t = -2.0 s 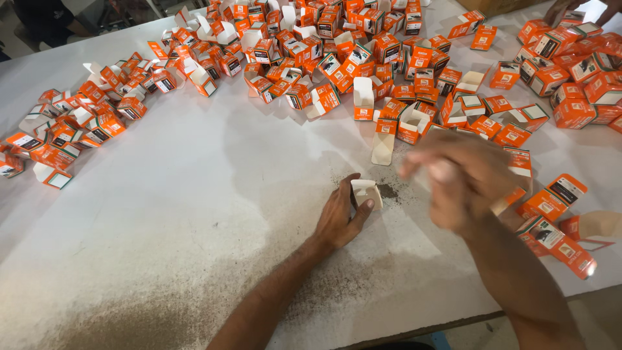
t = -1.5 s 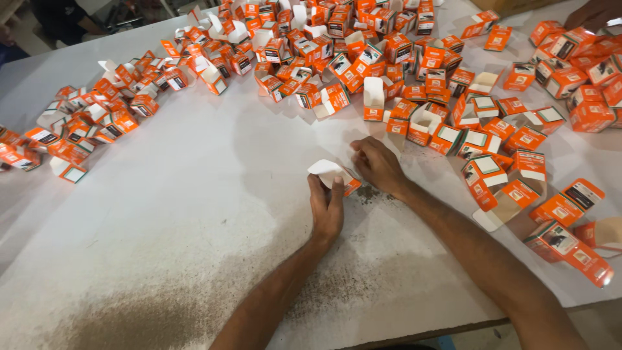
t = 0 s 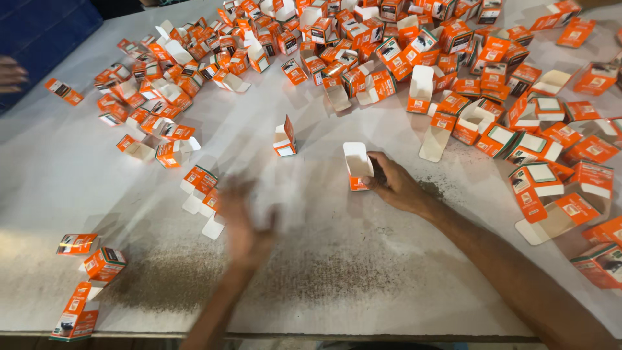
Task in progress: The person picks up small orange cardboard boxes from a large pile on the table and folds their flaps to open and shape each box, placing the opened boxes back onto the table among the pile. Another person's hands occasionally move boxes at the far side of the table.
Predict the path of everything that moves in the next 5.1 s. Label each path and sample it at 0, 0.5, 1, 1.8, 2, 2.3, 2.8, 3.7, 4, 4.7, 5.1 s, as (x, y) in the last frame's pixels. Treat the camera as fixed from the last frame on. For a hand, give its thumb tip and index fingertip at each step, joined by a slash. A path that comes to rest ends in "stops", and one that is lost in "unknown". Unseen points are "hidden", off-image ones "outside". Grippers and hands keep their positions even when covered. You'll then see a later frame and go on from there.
small orange cardboard box: (359, 169) (356, 168) (290, 246) (446, 140) (439, 148) (382, 202) (344, 246) (423, 151) (449, 194) (574, 130) (535, 175)
small orange cardboard box: (104, 264) (120, 229) (270, 101) hidden hidden hidden hidden hidden hidden hidden hidden
small orange cardboard box: (78, 244) (94, 217) (258, 98) hidden hidden hidden hidden hidden hidden hidden hidden
small orange cardboard box: (76, 316) (66, 275) (230, 140) hidden hidden hidden hidden hidden hidden hidden hidden
small orange cardboard box: (285, 139) (285, 139) (306, 126) (398, 90) (398, 90) (398, 90) (398, 90) hidden hidden hidden hidden
small orange cardboard box: (199, 183) (199, 183) (287, 152) (411, 127) (410, 125) (410, 125) (410, 125) hidden hidden hidden hidden
small orange cardboard box: (215, 206) (215, 206) (281, 178) (399, 163) (399, 163) (399, 163) (399, 163) hidden hidden hidden hidden
small orange cardboard box: hidden hidden hidden hidden (162, 212) (162, 212) (149, 234) (404, 121) (432, 113) hidden hidden
left hand: (271, 214)/(249, 190) (97, 213)/(74, 215) (267, 102)/(250, 90) (385, 93)/(388, 78) (335, 148)/(324, 122) (129, 166)/(79, 171) (179, 132)/(151, 135) (389, 77)/(398, 73) (414, 171)/(390, 124) (504, 174)/(460, 114) (316, 203)/(297, 171)
right hand: (362, 179)/(363, 156) (359, 178)/(362, 156) (299, 267)/(293, 233) (444, 152)/(459, 134) (436, 164)/(454, 139) (383, 217)/(389, 187) (352, 264)/(348, 231) (423, 164)/(436, 139) (454, 218)/(474, 187) (549, 147)/(598, 134) (513, 187)/(554, 166)

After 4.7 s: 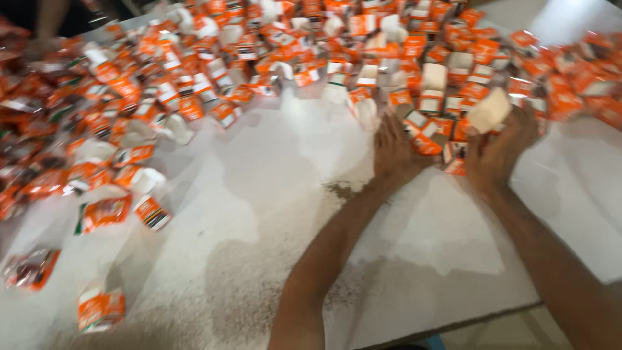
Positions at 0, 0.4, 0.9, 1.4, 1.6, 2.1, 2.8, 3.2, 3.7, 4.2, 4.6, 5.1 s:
small orange cardboard box: (489, 113) (467, 158) (363, 201) (367, 203) (365, 204) (343, 231) (349, 224) (345, 219) (346, 212) (341, 211) (343, 212) (348, 216)
small orange cardboard box: hidden hidden hidden (322, 184) (322, 184) (322, 184) (322, 184) (322, 184) (323, 184) (420, 185) stops
orange plastic packet with part: hidden (100, 212) (100, 212) (100, 212) (123, 206) (268, 176) (317, 215) (354, 223) (351, 216) hidden hidden hidden
small orange cardboard box: (101, 309) (101, 309) (107, 217) hidden hidden hidden hidden hidden hidden hidden hidden hidden
orange plastic packet with part: (31, 268) (31, 268) (31, 268) (193, 164) (287, 139) (287, 139) (287, 139) hidden hidden hidden hidden hidden
left hand: (441, 161)/(394, 112) (273, 224)/(246, 194) (127, 220)/(123, 216) (49, 217)/(9, 228) (148, 185)/(114, 175) (257, 177)/(246, 156) (302, 224)/(304, 206) (346, 241)/(350, 213) (345, 211)/(328, 190) (340, 206)/(336, 209) (336, 204)/(340, 205) (346, 227)/(347, 211)
right hand: (473, 131)/(508, 114) (450, 174)/(480, 148) (362, 220)/(365, 190) (368, 221)/(367, 191) (366, 221)/(366, 192) (355, 251)/(351, 214) (354, 246)/(355, 216) (357, 244)/(353, 210) (351, 237)/(353, 204) (352, 233)/(349, 200) (352, 231)/(351, 207) (353, 230)/(360, 208)

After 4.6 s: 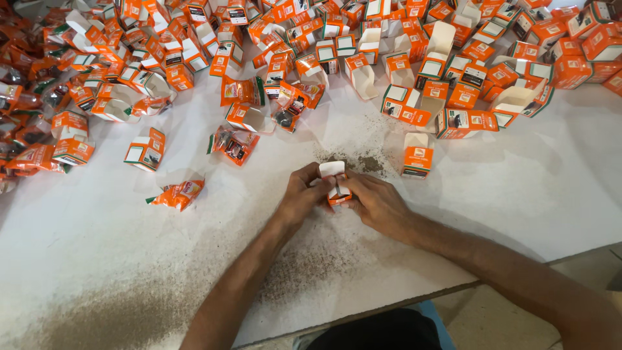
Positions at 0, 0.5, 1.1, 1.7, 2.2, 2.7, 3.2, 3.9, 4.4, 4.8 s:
small orange cardboard box: (336, 186) (341, 190) (313, 168) (375, 149) stops
small orange cardboard box: (417, 158) (417, 158) (416, 159) (346, 194) (343, 206) (342, 201) (337, 200) (341, 199) (343, 201) (347, 203)
orange plastic packet with part: (287, 110) (287, 110) (287, 110) (292, 110) (309, 207) (342, 208) (340, 201) hidden hidden hidden
left hand: (330, 178)/(333, 179) (339, 201)/(340, 185) (323, 182)/(320, 171) (302, 114)/(294, 108) (320, 216)/(304, 190) (340, 220)/(346, 197) (339, 194)/(335, 185) (333, 194)/(336, 187) (344, 211)/(340, 200) (333, 226)/(338, 217)
right hand: (345, 204)/(344, 181) (346, 204)/(354, 181) (380, 174)/(413, 141) (347, 225)/(356, 197) (346, 225)/(346, 198) (347, 224)/(347, 185) (345, 222)/(351, 183) (348, 219)/(343, 198) (351, 218)/(358, 191) (346, 220)/(345, 183)

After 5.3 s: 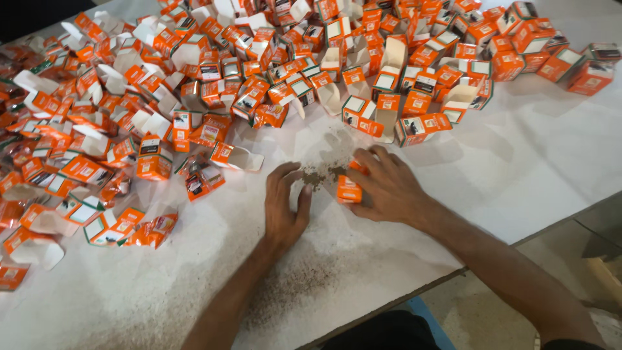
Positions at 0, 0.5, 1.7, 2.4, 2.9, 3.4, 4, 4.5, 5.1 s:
small orange cardboard box: (358, 169) (463, 146) stops
small orange cardboard box: (349, 190) (428, 148) stops
small orange cardboard box: hidden (354, 121) (308, 196) (310, 206) (309, 208) (314, 212) (317, 196) (410, 113) (410, 113)
small orange cardboard box: (234, 157) (234, 157) (234, 157) (234, 157) (234, 157) (234, 157) (234, 157) (311, 194) (310, 194)
orange plastic packet with part: hidden hidden (319, 218) (310, 207) hidden hidden hidden hidden hidden
orange plastic packet with part: hidden hidden (274, 121) (274, 121) (274, 121) (274, 121) (274, 121) (274, 121) (303, 170)
left hand: (308, 187)/(301, 172) (351, 138)/(354, 112) (309, 223)/(312, 209) (311, 203)/(307, 200) (289, 203)/(304, 205) (316, 229)/(315, 209) (315, 228)/(307, 206) (311, 185)/(319, 178) (301, 172)/(304, 156)
right hand: (353, 206)/(348, 171) (370, 171)/(366, 156) (331, 221)/(321, 192) (333, 221)/(323, 182) (329, 220)/(312, 201) (330, 221)/(328, 195) (334, 216)/(324, 204) (325, 202)/(325, 171) (330, 211)/(330, 178)

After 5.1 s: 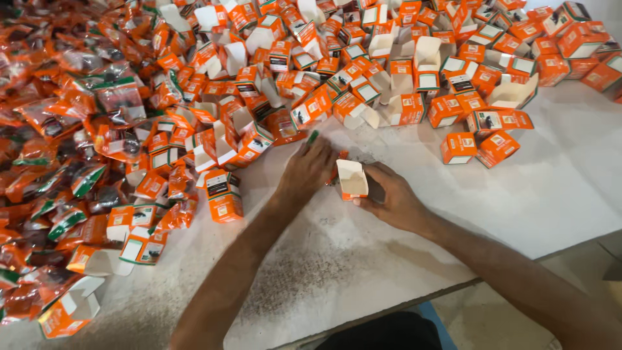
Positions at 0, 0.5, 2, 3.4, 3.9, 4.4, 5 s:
small orange cardboard box: (352, 182) (347, 200) (337, 198) (384, 152) (413, 124) stops
small orange cardboard box: (224, 195) (224, 195) (224, 195) (223, 192) (324, 210) (329, 213) (320, 219)
orange plastic packet with part: (328, 160) (337, 210) hidden hidden hidden hidden hidden
orange plastic packet with part: (178, 215) (178, 215) (178, 215) (178, 215) (178, 215) (189, 228) (259, 243)
left hand: (324, 162)/(329, 147) (335, 215)/(329, 208) (330, 192)/(331, 191) (269, 210)/(241, 191) (303, 223)/(299, 210) (202, 245)/(211, 207) (260, 255)/(261, 231)
right hand: (353, 203)/(355, 170) (349, 221)/(350, 189) (344, 219)/(342, 195) (368, 185)/(376, 154) (326, 224)/(318, 206) (335, 235)/(327, 201) (330, 240)/(326, 206)

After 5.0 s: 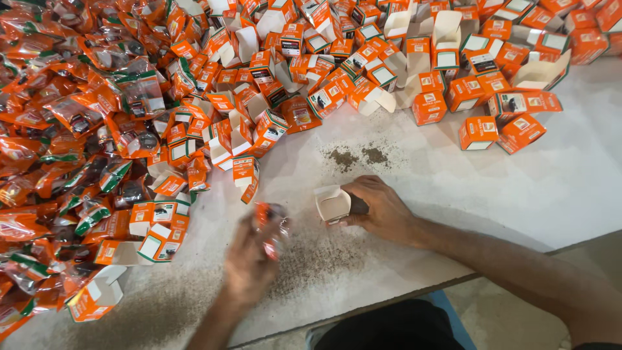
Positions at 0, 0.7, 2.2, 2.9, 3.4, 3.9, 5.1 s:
small orange cardboard box: (333, 205) (332, 196) (336, 197) (339, 201) (358, 168) (406, 116) (406, 116)
small orange cardboard box: (246, 177) (246, 177) (246, 177) (246, 177) (244, 168) (326, 186) (353, 195)
orange plastic packet with part: (271, 228) (335, 200) hidden hidden hidden hidden hidden
orange plastic packet with part: (198, 172) (198, 172) (198, 172) (198, 172) (198, 172) (198, 172) (347, 213)
left hand: (274, 240)/(274, 218) (334, 197)/(330, 187) (337, 205)/(331, 196) (332, 221)/(331, 216) (291, 193)/(270, 172) (326, 204)/(332, 203) (334, 214)/(337, 202)
right hand: (343, 226)/(339, 193) (342, 223)/(340, 183) (344, 212)/(350, 185) (344, 212)/(346, 189) (358, 181)/(368, 167) (343, 215)/(323, 183) (363, 198)/(342, 187)

